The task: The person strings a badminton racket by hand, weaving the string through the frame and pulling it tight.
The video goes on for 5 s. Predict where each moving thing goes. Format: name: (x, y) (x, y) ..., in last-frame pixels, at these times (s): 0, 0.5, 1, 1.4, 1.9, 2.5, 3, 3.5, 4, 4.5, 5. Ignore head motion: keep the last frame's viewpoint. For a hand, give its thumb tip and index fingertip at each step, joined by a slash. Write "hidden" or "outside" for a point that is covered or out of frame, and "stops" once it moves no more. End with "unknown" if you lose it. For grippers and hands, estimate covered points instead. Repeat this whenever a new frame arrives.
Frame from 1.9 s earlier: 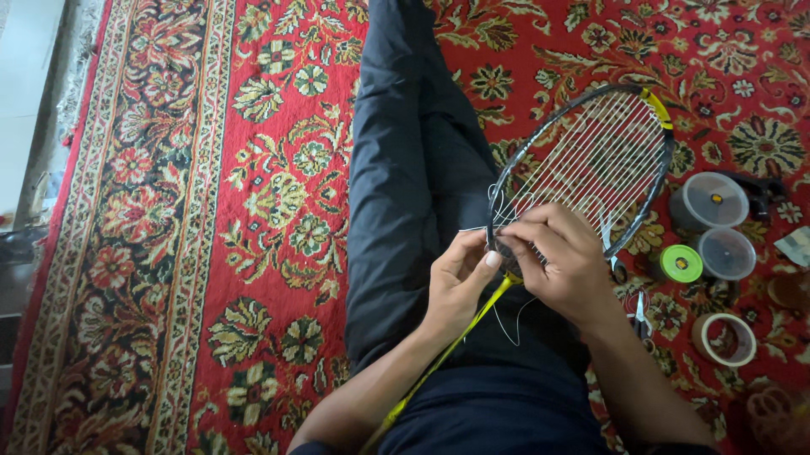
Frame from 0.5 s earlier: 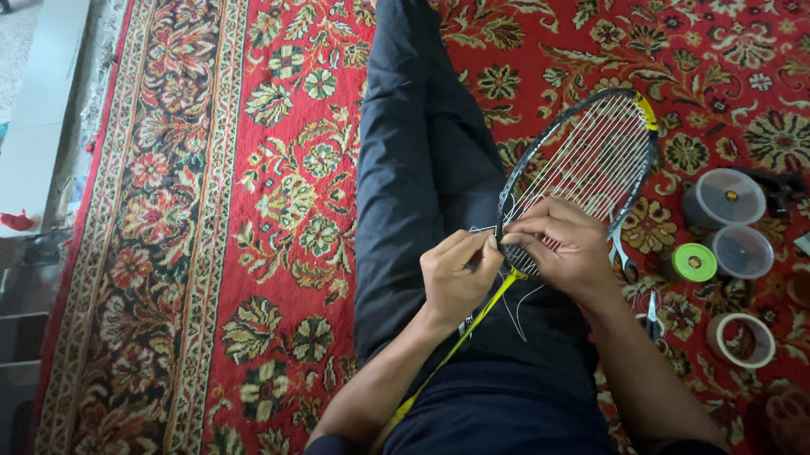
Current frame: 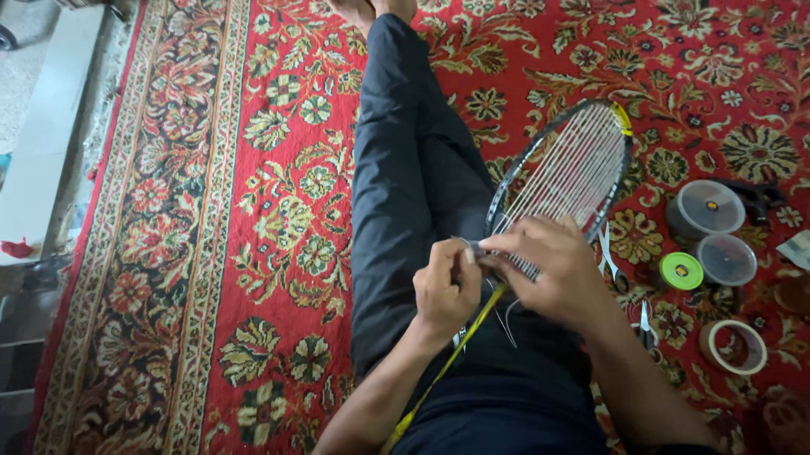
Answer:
black and yellow badminton racket: (557, 192) (519, 175) (472, 150) (400, 137) (502, 137) (416, 123) (505, 136) (437, 127) (504, 137) (445, 125) (490, 135)
white racket string: (481, 253) (468, 265) (505, 245) (532, 226) (534, 256) (537, 221) (516, 249) (537, 227) (512, 252) (529, 227) (505, 247)
left hand: (466, 253)/(469, 250) (456, 251)/(490, 286) (449, 235)/(466, 237) (391, 221)/(410, 229) (472, 228)/(481, 231) (408, 215)/(415, 215) (495, 242)/(483, 233) (442, 224)/(435, 227) (499, 242)/(482, 232) (435, 218)/(431, 219) (491, 245)/(473, 231)
right hand: (485, 258)/(484, 247) (502, 281)/(494, 281) (553, 235)/(546, 217) (677, 230)/(705, 279) (541, 247)/(550, 225) (643, 243)/(650, 281) (532, 247)/(529, 251) (647, 245)/(670, 293) (523, 247)/(535, 269) (639, 244)/(626, 247) (518, 247)/(528, 267)

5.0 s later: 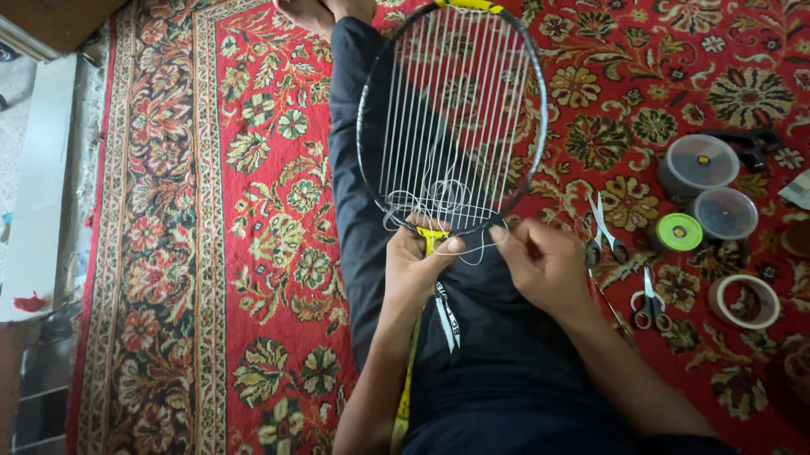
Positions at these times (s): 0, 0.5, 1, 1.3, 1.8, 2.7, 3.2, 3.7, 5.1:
black and yellow badminton racket: (449, 126) (393, 125) (463, 130) (447, 129) (420, 126) (445, 134) (389, 128) (414, 131) (386, 131)
white racket string: (481, 238) (502, 259) (490, 240) (501, 229) (526, 217) (539, 226) (495, 218) (484, 242) (488, 214)
left hand: (466, 238)/(448, 225) (416, 228)/(401, 224) (469, 238)/(454, 226) (457, 235)/(443, 229) (434, 234)/(421, 226) (461, 240)/(443, 230) (412, 231)/(398, 227) (429, 232)/(419, 231) (404, 235)/(394, 233)
right hand: (495, 236)/(508, 254) (600, 227)/(594, 207) (505, 232)/(499, 233) (516, 242)/(529, 270) (570, 215)/(563, 198) (502, 243)/(517, 272) (590, 217)/(564, 207) (502, 245)/(533, 275) (514, 215)/(508, 225)

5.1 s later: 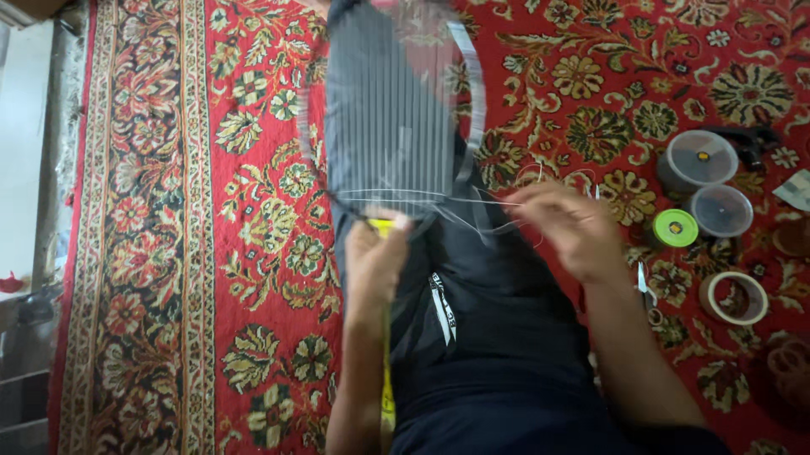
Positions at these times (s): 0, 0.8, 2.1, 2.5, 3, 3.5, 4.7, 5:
black and yellow badminton racket: (390, 116) (429, 112) (456, 129) (410, 122) (463, 129) (440, 123) (474, 134) (403, 121)
white racket string: (494, 207) (524, 224) (537, 231) (555, 199) (523, 252) (532, 221) (509, 256) (541, 199)
left hand: (405, 226)/(395, 224) (433, 213)/(429, 223) (451, 236)/(447, 243) (417, 224)/(412, 235) (456, 237)/(453, 238) (436, 230)/(435, 230) (462, 236)/(458, 238) (411, 225)/(411, 226)
right hand: (521, 209)/(514, 219) (662, 190)/(649, 175) (580, 225)/(588, 250) (718, 173)/(711, 198) (513, 234)/(512, 232) (591, 225)/(616, 251) (520, 240)/(554, 273) (665, 190)/(686, 238)

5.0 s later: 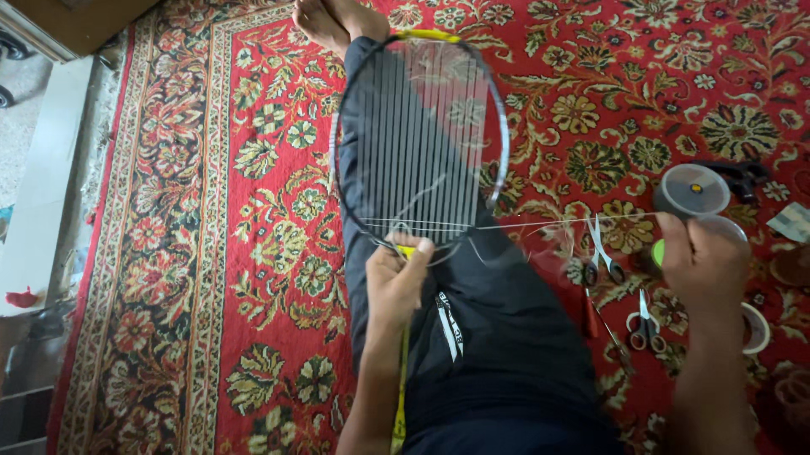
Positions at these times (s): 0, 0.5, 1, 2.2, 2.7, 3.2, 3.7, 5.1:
black and yellow badminton racket: (418, 149) (472, 154) (442, 151) (410, 152) (454, 154) (461, 156) (405, 152) (432, 153)
white racket string: (544, 224) (520, 266) (542, 237) (522, 231) (525, 254) (521, 252) (532, 235) (541, 239)
left hand: (424, 243)/(423, 245) (463, 253)/(459, 258) (440, 248)/(441, 256) (413, 244)/(412, 245) (450, 252)/(448, 253) (457, 251)/(455, 252) (412, 246)/(411, 256) (436, 246)/(431, 252)
right hand: (659, 216)/(682, 261) (518, 256)/(508, 249) (622, 251)/(616, 238) (642, 231)/(660, 260) (514, 258)/(524, 240) (518, 241)/(520, 238) (628, 244)/(621, 232) (620, 231)/(658, 262)

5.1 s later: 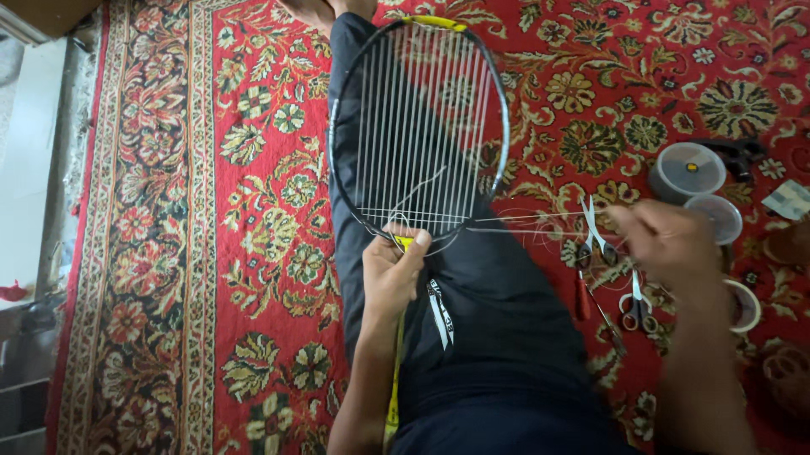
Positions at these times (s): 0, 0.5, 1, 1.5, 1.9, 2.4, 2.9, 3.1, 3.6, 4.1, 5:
black and yellow badminton racket: (416, 136) (385, 133) (414, 140) (420, 141) (409, 143) (373, 152) (427, 138) (432, 137) (427, 142) (448, 144) (449, 146)
white racket string: (532, 224) (535, 200) (494, 219) (489, 228) (506, 239) (514, 221) (522, 224) (509, 224) (513, 229) (495, 246) (491, 249)
left hand: (423, 234)/(418, 240) (396, 230)/(395, 240) (419, 236)/(417, 239) (423, 237)/(423, 240) (412, 231)/(410, 235) (382, 235)/(384, 237) (427, 229)/(427, 232) (430, 230)/(429, 233) (426, 231)/(427, 234) (443, 238)/(443, 241) (445, 241)/(446, 242)
right hand: (613, 214)/(650, 245) (683, 182)/(700, 220) (493, 247)/(502, 254) (476, 247)/(472, 255) (578, 262)/(560, 279) (554, 242)/(569, 192) (507, 246)/(503, 242) (518, 238)/(513, 238) (540, 235)/(537, 235) (492, 237)/(495, 243) (499, 240)/(496, 241)

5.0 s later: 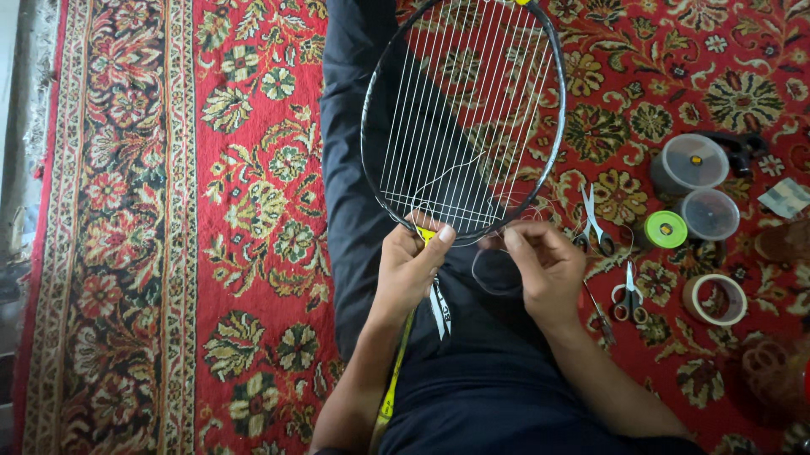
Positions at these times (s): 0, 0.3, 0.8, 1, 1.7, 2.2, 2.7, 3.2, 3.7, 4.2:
black and yellow badminton racket: (459, 126) (461, 126) (465, 126) (468, 130) (478, 158) (473, 163) (492, 170) (480, 175) (478, 180) (474, 180)
white racket string: (499, 243) (498, 240) (498, 246) (495, 244) (496, 242) (494, 236) (534, 231) (515, 226) (532, 213) (521, 219)
left hand: (449, 231)/(450, 231) (450, 232)/(451, 232) (452, 233)/(453, 233) (454, 234)/(454, 233) (497, 216)/(497, 207) (493, 210)/(493, 200) (511, 219)/(511, 211) (507, 222)/(510, 188) (509, 224)/(515, 224) (511, 228)/(514, 219)
right hand: (508, 233)/(505, 233) (503, 231)/(500, 231) (503, 230)/(513, 225) (506, 227)/(527, 200) (499, 219)/(516, 195) (495, 217)/(512, 194) (566, 212)/(577, 203) (526, 234)/(521, 217) (563, 198)/(558, 208) (525, 219)/(527, 228)

